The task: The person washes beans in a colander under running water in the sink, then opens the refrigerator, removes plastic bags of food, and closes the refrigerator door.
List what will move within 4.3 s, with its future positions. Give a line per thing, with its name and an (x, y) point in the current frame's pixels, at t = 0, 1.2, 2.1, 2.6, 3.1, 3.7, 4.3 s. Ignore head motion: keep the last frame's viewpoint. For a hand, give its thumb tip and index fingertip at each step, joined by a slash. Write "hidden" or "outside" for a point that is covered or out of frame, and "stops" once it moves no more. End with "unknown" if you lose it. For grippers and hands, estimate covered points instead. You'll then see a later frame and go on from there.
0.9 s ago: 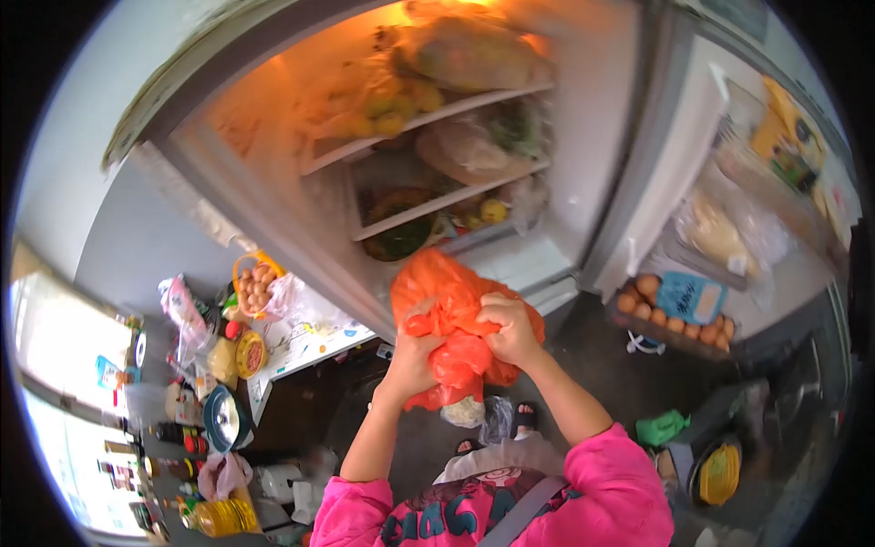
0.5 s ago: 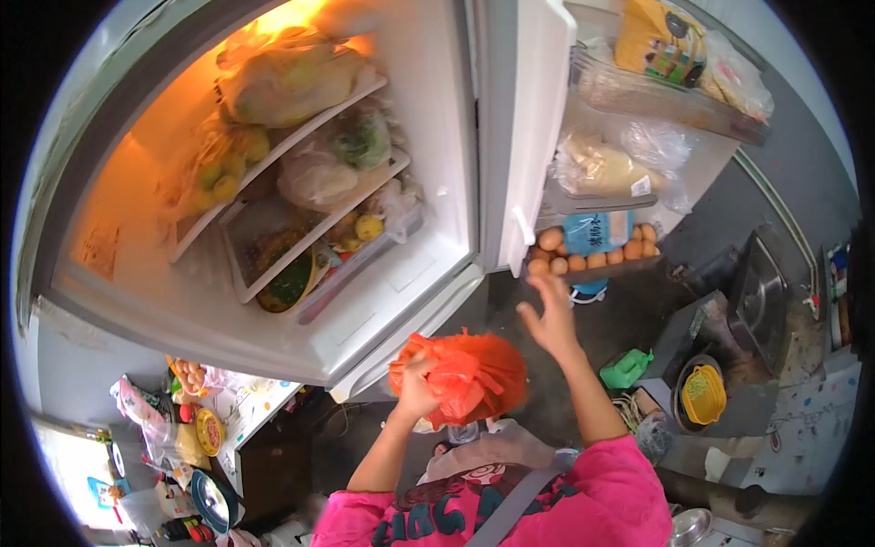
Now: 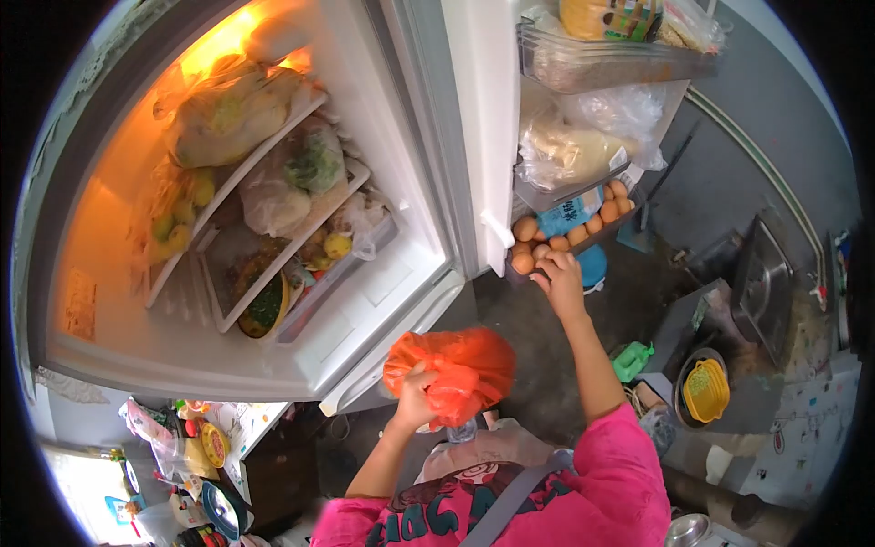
orange plastic bag of food: (453, 372) (398, 458) (352, 516) (305, 519) (299, 512) (298, 502) (409, 499)
gray refrigerator door: (588, 130) (631, 232) (532, 511) (282, 494) (247, 308) (256, 306) (256, 306)
left hand: (456, 391)/(448, 384) (404, 468)/(400, 458) (358, 526)/(356, 518) (318, 527)/(311, 522) (306, 522)/(298, 521) (310, 519)/(306, 511) (400, 525)/(402, 513)
right hand: (537, 278)/(542, 265) (480, 371)/(476, 358) (409, 533)/(403, 530) outside/(319, 543) (294, 461)/(279, 447) (316, 481)/(298, 466) (429, 499)/(428, 487)

